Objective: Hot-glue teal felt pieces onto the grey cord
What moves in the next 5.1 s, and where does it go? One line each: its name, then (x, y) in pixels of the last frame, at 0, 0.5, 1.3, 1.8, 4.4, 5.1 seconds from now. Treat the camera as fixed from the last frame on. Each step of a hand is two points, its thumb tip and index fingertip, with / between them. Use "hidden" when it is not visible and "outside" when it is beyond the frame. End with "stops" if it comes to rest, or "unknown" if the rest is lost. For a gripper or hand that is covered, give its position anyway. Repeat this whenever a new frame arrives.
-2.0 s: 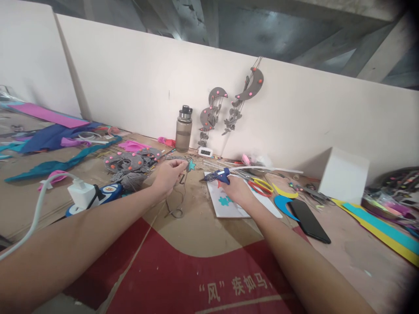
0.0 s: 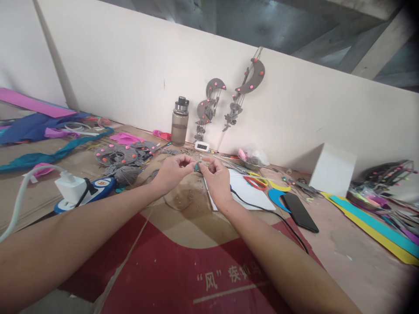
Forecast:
teal felt flower: (197, 167) (201, 168) (184, 186) (182, 187) (194, 183) (204, 178)
left hand: (197, 164)/(196, 167) (193, 159)/(194, 164) (191, 169)/(176, 173) (192, 170)/(177, 174) (194, 171)/(183, 176) (204, 178)/(203, 177)
right hand: (201, 164)/(202, 161) (205, 165)/(203, 167) (189, 185)/(186, 186) (187, 186)/(184, 187) (197, 185)/(195, 184) (207, 177)/(205, 177)

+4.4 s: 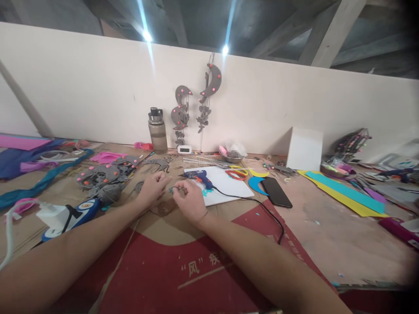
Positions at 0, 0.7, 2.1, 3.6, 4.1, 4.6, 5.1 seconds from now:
blue hot glue gun: (202, 177) (202, 177) (202, 177) (202, 177) (202, 177) (198, 176) (199, 166)
teal felt flower: (172, 189) (181, 183) (163, 165) (144, 153) (147, 155) (158, 161) (163, 163)
grey cord: hidden hidden (161, 220) (138, 204) (137, 218) (160, 222) (161, 222)
left hand: (172, 178)/(163, 185) (180, 183)/(181, 182) (161, 165)/(160, 168) (145, 152)/(142, 158) (148, 155)/(144, 159) (157, 160)/(156, 166) (160, 163)/(160, 167)
right hand: (175, 190)/(174, 190) (184, 181)/(183, 181) (158, 207)/(158, 206) (130, 239)/(130, 243) (118, 296)/(122, 293) (199, 182)/(206, 184) (199, 176)/(201, 171)

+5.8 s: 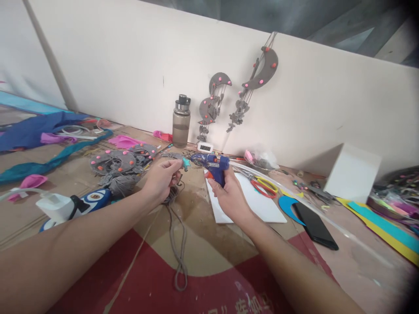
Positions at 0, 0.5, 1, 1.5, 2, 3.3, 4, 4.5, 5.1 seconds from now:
blue hot glue gun: (215, 165) (213, 167) (213, 167) (213, 167) (214, 167) (214, 167) (225, 165) (222, 177) (211, 176)
teal felt flower: (186, 162) (187, 164) (187, 163) (186, 163) (186, 162) (187, 162) (182, 160) (188, 162) (203, 175)
left hand: (185, 162)/(182, 166) (186, 162)/(184, 165) (186, 162)/(185, 165) (186, 162)/(185, 165) (186, 162)/(185, 165) (185, 162)/(184, 166) (181, 161)/(180, 163) (188, 163)/(186, 166) (198, 173)/(199, 173)
right hand: (211, 180)/(212, 167) (211, 183)/(211, 167) (211, 182)/(213, 167) (211, 183)/(212, 168) (211, 183)/(213, 166) (211, 183)/(214, 165) (221, 176)/(223, 167) (222, 184)/(224, 186) (196, 186)/(206, 169)

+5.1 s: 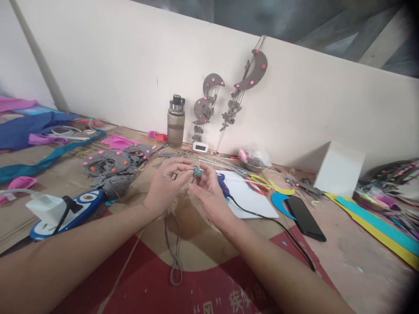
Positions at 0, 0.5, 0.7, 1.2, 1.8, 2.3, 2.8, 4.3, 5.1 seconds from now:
teal felt flower: (197, 173) (194, 173) (195, 174) (195, 178) (195, 179) (199, 181) (191, 190) (194, 187) (195, 188)
grey cord: (173, 242) (175, 244) (176, 244) (179, 243) (180, 242) (179, 235) stops
left hand: (192, 171)/(193, 171) (192, 171)/(191, 173) (193, 172)/(192, 174) (195, 175)/(193, 177) (196, 178)/(195, 180) (189, 172)/(192, 177) (192, 177)/(192, 183) (194, 185)/(193, 183) (189, 177)/(194, 184)
right hand: (190, 184)/(200, 167) (202, 179)/(203, 179) (201, 179)/(201, 180) (202, 178)/(202, 183) (202, 179)/(202, 174) (205, 180)/(203, 183) (197, 191)/(194, 192) (201, 187)/(198, 189) (200, 187)/(197, 190)

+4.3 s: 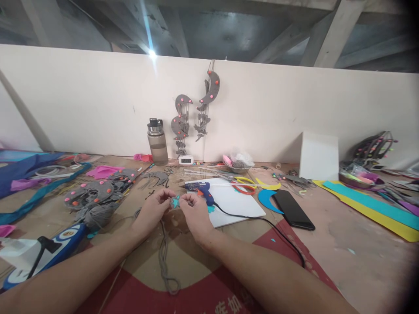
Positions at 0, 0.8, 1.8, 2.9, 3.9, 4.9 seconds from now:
left hand: (176, 200)/(175, 198) (168, 193)/(175, 198) (173, 197)/(176, 201) (174, 197)/(174, 204) stops

